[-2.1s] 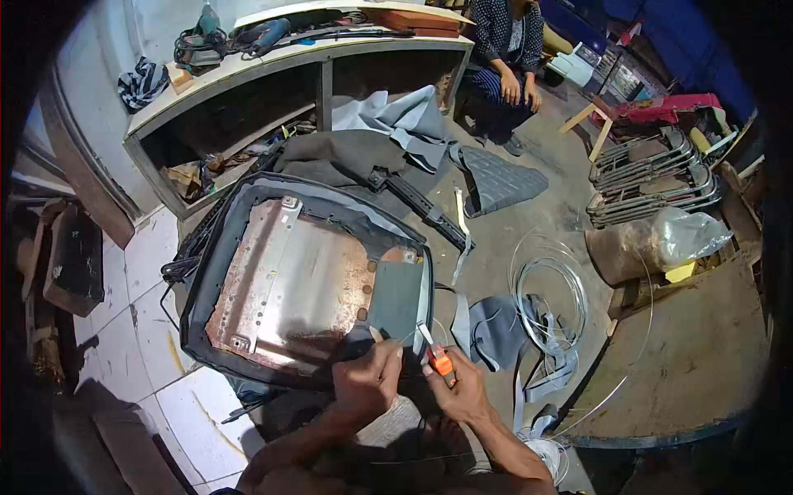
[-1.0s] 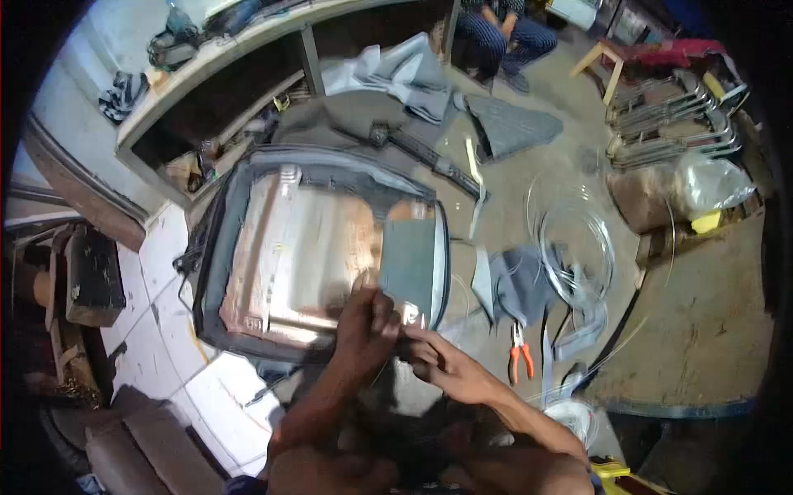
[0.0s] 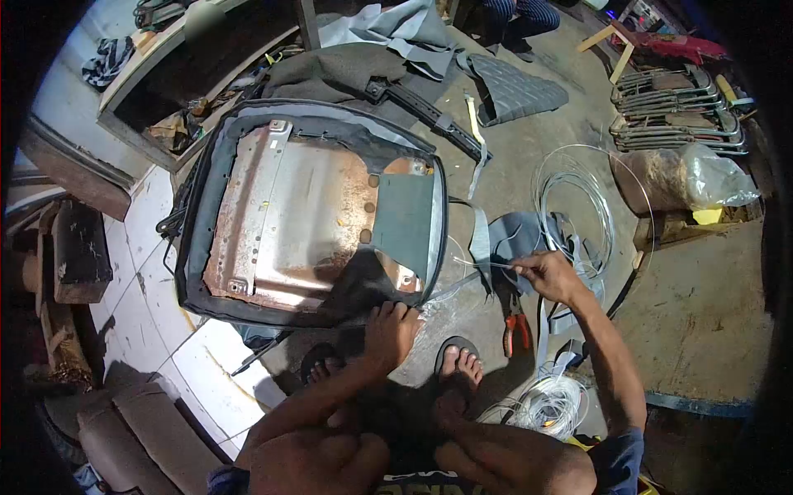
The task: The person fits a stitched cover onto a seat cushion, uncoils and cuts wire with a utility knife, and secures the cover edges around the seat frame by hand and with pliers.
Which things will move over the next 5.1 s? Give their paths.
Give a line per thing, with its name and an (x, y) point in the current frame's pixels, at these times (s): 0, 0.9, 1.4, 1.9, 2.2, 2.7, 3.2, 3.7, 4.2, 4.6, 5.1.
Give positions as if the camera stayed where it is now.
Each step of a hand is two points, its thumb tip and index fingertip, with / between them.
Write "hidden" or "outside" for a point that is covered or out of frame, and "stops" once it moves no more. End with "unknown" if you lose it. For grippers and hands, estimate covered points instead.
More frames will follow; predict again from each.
red-handled scissors: hidden hidden hidden hidden hidden hidden hidden hidden hidden (496, 335) (464, 366)
length of thin wire: (486, 264) (451, 297) hidden hidden hidden hidden hidden (447, 290) stops
left hand: (418, 325)/(411, 317) (407, 309)/(413, 290) unknown
right hand: (522, 273)/(514, 264) (471, 329)/(470, 320) unknown

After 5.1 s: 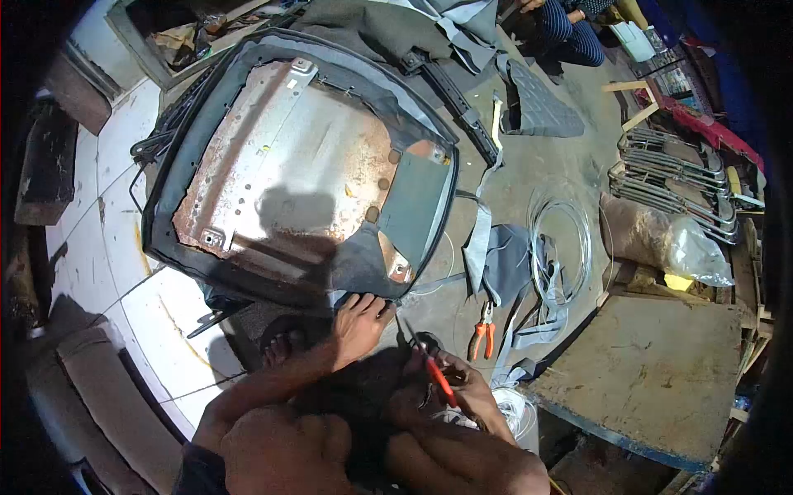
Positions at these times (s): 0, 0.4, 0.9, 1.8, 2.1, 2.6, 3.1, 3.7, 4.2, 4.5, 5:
red-handled scissors: (432, 365) (443, 350) (473, 350) stops
length of thin wire: (424, 290) (424, 290) (424, 290) (424, 290) (418, 288) (413, 293) (411, 296) (410, 295) (407, 297) (405, 299) (411, 311)
light gray pointed fabric strip: (477, 245) (477, 245) (477, 245) (504, 241) (523, 238) stops
left hand: (384, 320)/(388, 307) (401, 312)/(394, 308) (399, 311)/(400, 311) (404, 314)/(406, 300) (398, 310)/(402, 298) (410, 308)/(407, 299) (408, 307)/(403, 299) (409, 308)/(404, 299) (407, 311)/(403, 299) (405, 312)/(404, 301) (425, 315)/(423, 298)
right hand: (434, 385)/(440, 356) (449, 370)/(453, 352) (516, 225)/(521, 220) (514, 243)/(513, 234) (474, 288)/(459, 281) (457, 287)/(448, 284) (452, 282)/(444, 283) (450, 277)/(450, 279) (446, 277)/(444, 278) (447, 278)/(438, 282) (448, 313)/(444, 305)

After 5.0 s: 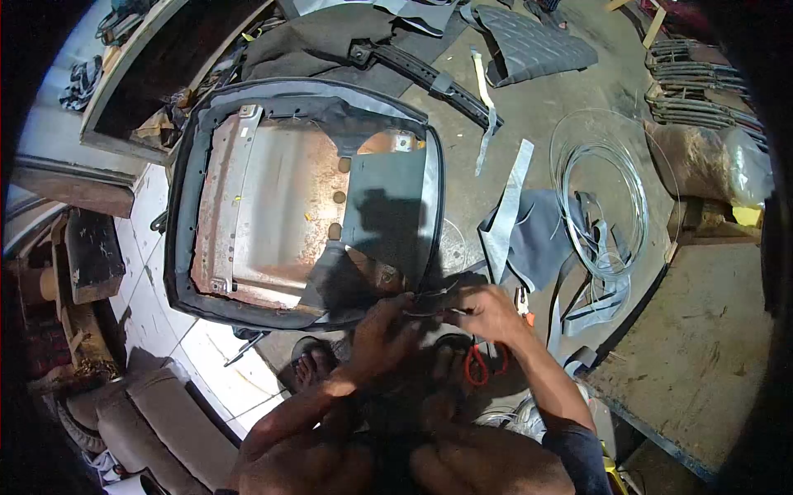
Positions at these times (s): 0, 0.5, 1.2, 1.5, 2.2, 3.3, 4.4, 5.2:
length of thin wire: (431, 313) (425, 324) (428, 300) (423, 299) (425, 306) (424, 308) (436, 299) (420, 305)
left hand: (415, 325)/(412, 307) (398, 331)/(412, 315) (407, 322)/(402, 310) (402, 317)/(400, 306) (402, 320)/(400, 310) (404, 323)/(402, 310) (410, 326)/(413, 308) (409, 330)/(413, 308)
right hand: (449, 318)/(446, 308) (456, 337)/(443, 323) (461, 311)/(447, 298) (450, 311)/(441, 299) (442, 312)/(430, 305) (444, 315)/(437, 307) (442, 303)/(443, 299) (438, 313)/(426, 303)

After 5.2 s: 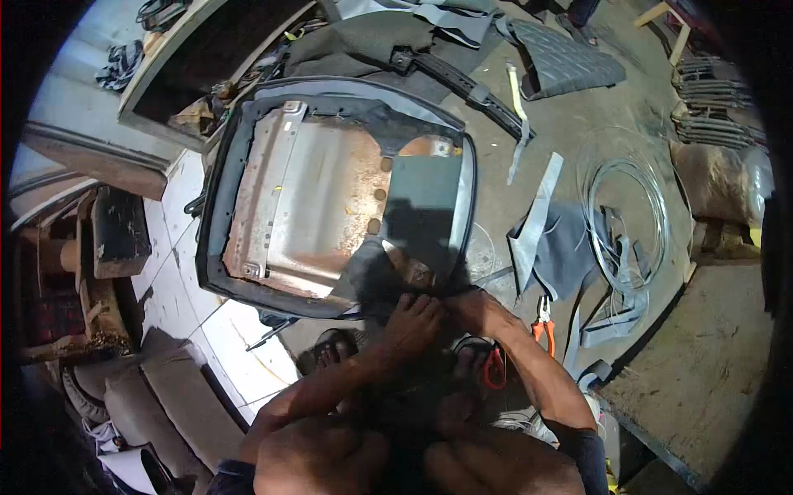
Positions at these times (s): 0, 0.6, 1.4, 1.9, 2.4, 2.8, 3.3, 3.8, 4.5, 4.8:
length of thin wire: (446, 306) (451, 308) (460, 308) (474, 311) (438, 322) (446, 314) (472, 307) (460, 312) (435, 314) (445, 311)
left hand: (435, 328)/(440, 307) (436, 325)/(440, 306) (421, 333)/(422, 315) (419, 330)/(422, 313) stops
right hand: (464, 313)/(452, 304) (460, 318)/(456, 307) (472, 313)/(464, 311) (494, 326)/(489, 315) (441, 327)/(441, 317) (459, 316)/(455, 315) (484, 315)/(481, 306) (471, 322)/(469, 312) (436, 319)/(437, 314) (457, 310)/(455, 304)

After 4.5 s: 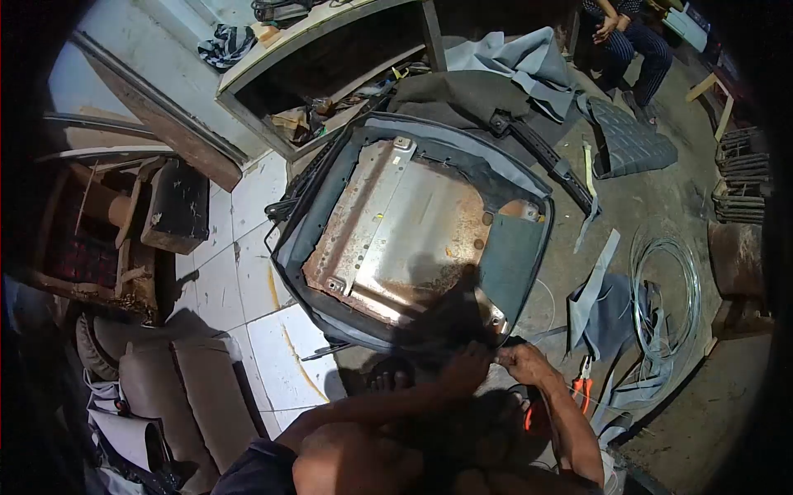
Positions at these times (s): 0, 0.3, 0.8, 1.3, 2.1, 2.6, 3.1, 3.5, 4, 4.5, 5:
length of thin wire: (497, 358) (510, 355) (496, 358) (504, 355) (496, 359) (498, 361) (507, 360) (518, 362) (515, 359) (498, 358) (509, 358)
right hand: (498, 363)/(498, 359) (522, 356)/(518, 351) (502, 363)/(503, 358) (516, 360)/(510, 356) (500, 362)/(499, 356) (508, 365)/(507, 360) (520, 366)/(518, 360) (536, 370)/(532, 364) (525, 367)/(521, 361) (511, 365)/(502, 358) (523, 361)/(520, 356)

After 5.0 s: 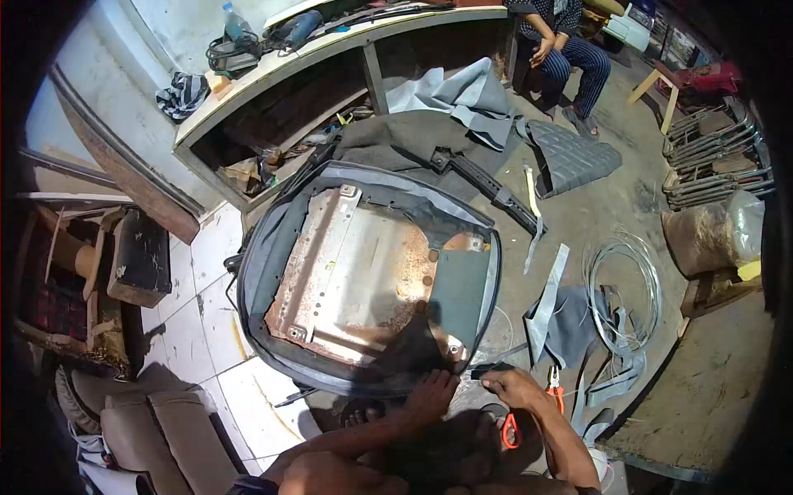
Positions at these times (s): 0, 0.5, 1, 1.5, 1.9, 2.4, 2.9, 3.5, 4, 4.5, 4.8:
length of thin wire: (473, 381) (470, 388) (468, 378) (472, 378) (486, 363) (465, 388) (471, 390) (476, 383) (476, 377) (477, 374) (482, 370)
seat cushion with gray cover: (368, 278) (368, 278) (368, 278) (368, 278) (368, 278) (378, 285) (380, 280) (379, 294) (373, 284) stops
left hand: (446, 395)/(454, 379) (445, 399)/(453, 380) (449, 394)/(452, 382) (449, 395)/(455, 379) (401, 328)/(408, 309) (295, 176)/(299, 170) (320, 165)/(321, 162) (314, 165)/(311, 159) (457, 387)/(464, 374) stops
right hand: (488, 382)/(484, 377) (478, 395)/(480, 388) (474, 380)/(473, 376) (479, 381)/(477, 377) (491, 373)/(492, 359) (472, 393)/(471, 389) (479, 396)/(478, 388) (488, 389)/(486, 382) (487, 384)/(492, 381) (484, 373)/(490, 376) (489, 368)/(488, 374)

